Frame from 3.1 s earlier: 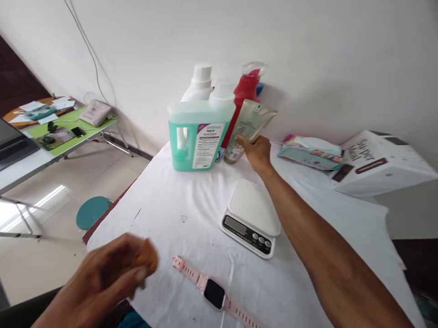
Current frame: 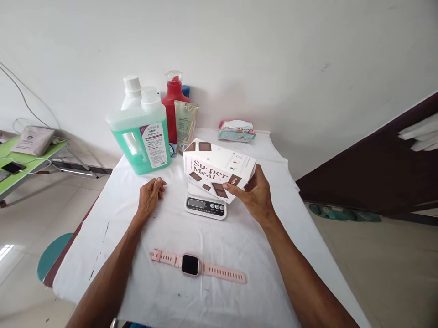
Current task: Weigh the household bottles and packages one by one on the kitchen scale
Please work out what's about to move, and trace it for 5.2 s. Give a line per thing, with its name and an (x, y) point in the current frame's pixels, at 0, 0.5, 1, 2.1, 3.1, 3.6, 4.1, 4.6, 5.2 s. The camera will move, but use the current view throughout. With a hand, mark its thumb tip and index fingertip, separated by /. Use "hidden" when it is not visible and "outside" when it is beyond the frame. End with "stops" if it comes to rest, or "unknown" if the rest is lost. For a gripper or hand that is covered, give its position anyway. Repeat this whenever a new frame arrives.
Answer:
white Super Meal box: (218, 170) (215, 169) (215, 169) (228, 125) (204, 128) stops
pink and teal wet wipes pack: (237, 131) (237, 131) (237, 131) (237, 131) (237, 131) (239, 135) (240, 139) (213, 174) (215, 176)
left hand: (160, 177)/(165, 187) (165, 179)/(166, 187) (168, 182)/(168, 188) (229, 131)/(222, 113) (211, 152)/(205, 144) (181, 173)/(180, 172) (182, 175)/(181, 173) (182, 178)/(180, 174) (180, 178)/(179, 173)
right hand: (223, 184)/(238, 166) (284, 175)/(257, 179) (258, 175)/(243, 185) (263, 171)/(246, 184) (261, 171)/(251, 183) unknown

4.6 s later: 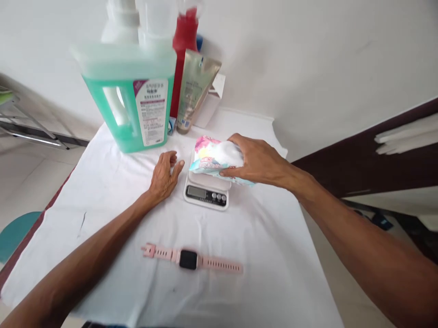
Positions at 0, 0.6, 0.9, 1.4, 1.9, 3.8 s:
pink smartwatch: (188, 260) (187, 260) (197, 263) outside outside outside
left hand: (182, 162)/(178, 156) (182, 164)/(178, 156) (206, 199)/(202, 186) outside/(213, 302) (263, 305)/(233, 281) (181, 161)/(178, 165)
right hand: (221, 171)/(225, 150) (187, 272)/(191, 264) (199, 269)/(212, 274) outside outside outside

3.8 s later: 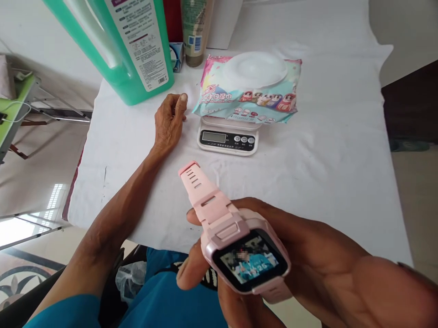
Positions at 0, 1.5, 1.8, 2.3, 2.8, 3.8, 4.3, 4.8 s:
pink and teal wet wipes pack: (249, 87) (249, 87) (249, 87) (249, 87) (249, 87) outside (249, 14) outside
pink smartwatch: (246, 258) (154, 284) (191, 206) (202, 208) (201, 204) stops

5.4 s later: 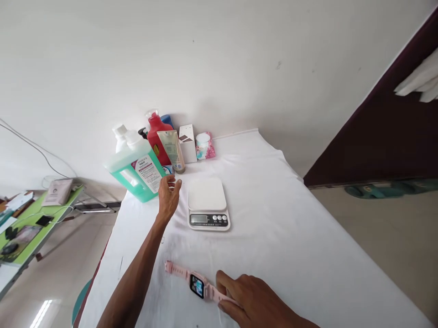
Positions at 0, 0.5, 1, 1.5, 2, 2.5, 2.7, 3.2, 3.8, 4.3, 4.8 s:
beige-gold cosmetic tube: (172, 149) (171, 147) (178, 144) (203, 164) (206, 166) (206, 166) (206, 166) (206, 166) (233, 138) (239, 118) (235, 118)
left hand: (179, 180)/(175, 178) (184, 151)/(171, 147) (195, 153)/(177, 146) (218, 176)/(201, 161) (173, 195)/(176, 199) (179, 200)/(179, 204) stops
right hand: (226, 299)/(228, 307) (236, 173)/(237, 185) (232, 170)/(233, 180) (230, 172)/(231, 181) (227, 173)/(228, 183) (224, 174)/(227, 183) (224, 174)/(227, 184) (201, 192)/(208, 179) (214, 164)/(223, 170) (233, 134)/(238, 132) unknown

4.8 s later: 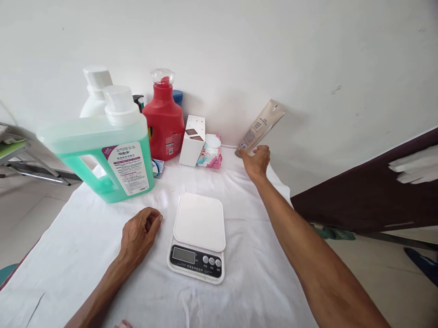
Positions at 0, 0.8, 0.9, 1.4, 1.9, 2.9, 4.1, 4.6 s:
pink and teal wet wipes pack: (211, 151) (214, 153) (215, 153) (222, 156) (224, 205) (199, 217) (204, 213) (222, 159)

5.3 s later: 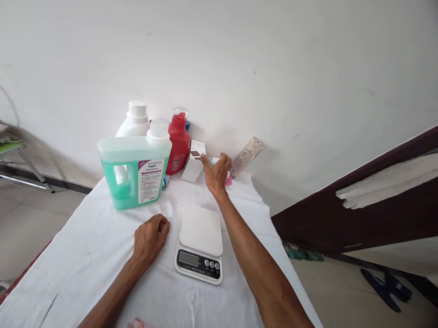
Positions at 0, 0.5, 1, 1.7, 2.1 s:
white Super Meal box: (194, 161) (196, 161) (228, 183) (214, 220) (214, 220)
right hand: (202, 157)/(219, 152) (193, 164)/(206, 159) (242, 197)/(253, 183) (287, 243)/(267, 222) (246, 240)/(239, 242)

